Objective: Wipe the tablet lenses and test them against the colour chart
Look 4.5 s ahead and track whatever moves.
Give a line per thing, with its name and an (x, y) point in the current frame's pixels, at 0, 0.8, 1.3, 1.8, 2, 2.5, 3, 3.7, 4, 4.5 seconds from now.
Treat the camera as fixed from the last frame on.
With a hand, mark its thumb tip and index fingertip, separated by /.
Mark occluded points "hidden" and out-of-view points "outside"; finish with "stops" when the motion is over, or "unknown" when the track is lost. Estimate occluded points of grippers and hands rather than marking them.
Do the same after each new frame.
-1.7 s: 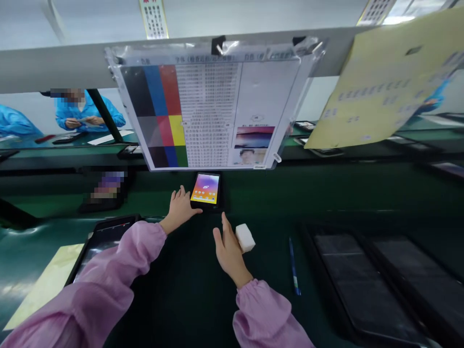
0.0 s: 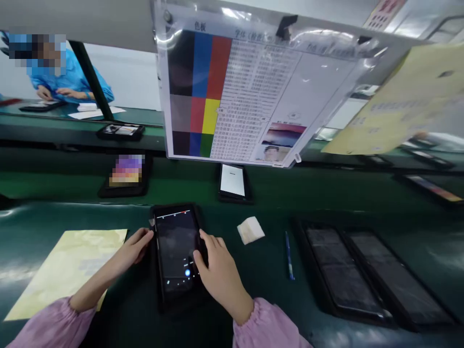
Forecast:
black tablet: (178, 251) (179, 255) (192, 248) (268, 216) (251, 204) (254, 209) (249, 206) (252, 208) (250, 205) (249, 203)
left hand: (155, 230)/(149, 242) (159, 239)/(156, 240) unknown
right hand: (198, 249)/(199, 230) (189, 242)/(201, 220) (202, 243)/(199, 242) (281, 203)/(258, 189) (301, 209)/(273, 184) (304, 209)/(268, 184) (303, 215)/(278, 187) (303, 214)/(286, 185) (304, 216)/(290, 188) (303, 215)/(284, 186)

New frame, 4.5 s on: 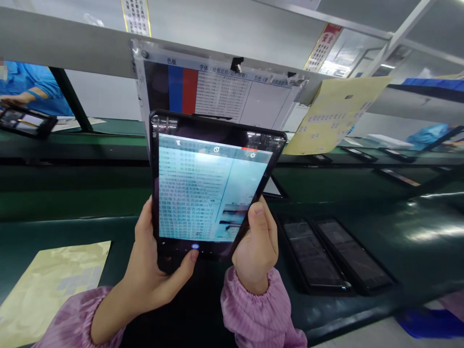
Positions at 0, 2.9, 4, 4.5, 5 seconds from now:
black tablet: (208, 189) (184, 244) (186, 257) stops
folded white cloth: (233, 230) (233, 230) (230, 221) (215, 219) (211, 218)
left hand: (190, 245)/(153, 195) (159, 229)/(167, 224) (173, 261)/(164, 240) (174, 261)/(163, 241) (177, 273)/(163, 239)
right hand: (256, 200)/(242, 179) (216, 210)/(198, 213) (231, 226)/(231, 210) (218, 223)/(215, 210) (214, 220)/(208, 210)

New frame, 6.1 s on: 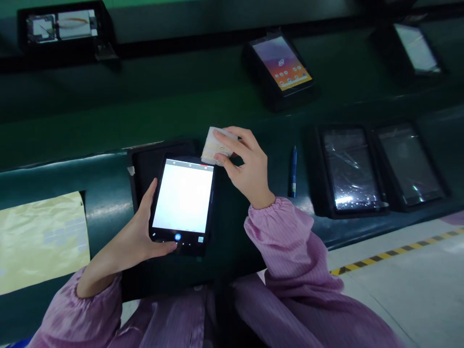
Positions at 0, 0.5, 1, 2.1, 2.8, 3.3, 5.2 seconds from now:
black tablet: (183, 203) (174, 214) hidden hidden hidden hidden (208, 72)
black tablet: (281, 63) (281, 63) (281, 63) (347, 36) (335, 35) (201, 194) hidden
folded white cloth: (217, 146) (217, 147) (248, 160) (259, 165) stops
black tablet tray: (151, 174) (151, 174) (151, 174) (143, 204) hidden hidden (209, 83)
black tablet tray: (281, 70) (281, 70) (281, 70) (340, 52) (319, 70) (219, 194) (153, 182)
right hand: (220, 150)/(211, 134) (221, 150)/(215, 132) (253, 156)/(255, 140) (351, 54)/(343, 64) (325, 108)/(325, 107) (267, 239)/(268, 207) (207, 105)/(217, 75)

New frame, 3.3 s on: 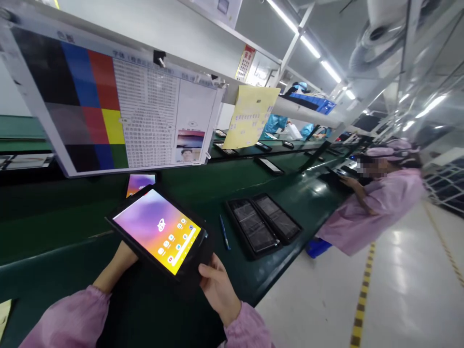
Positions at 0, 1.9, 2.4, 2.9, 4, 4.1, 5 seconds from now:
black tablet: (141, 184) (160, 181) (166, 178) (172, 175) (191, 177) stops
black tablet: (157, 230) hidden hidden (46, 263) (40, 274) (36, 283) (67, 273)
black tablet tray: (143, 188) (153, 186) (155, 183) (158, 181) (166, 187) stops
black tablet tray: (167, 242) (121, 246) stops
right hand: (197, 266)/(198, 249) (159, 195)/(164, 181) unknown

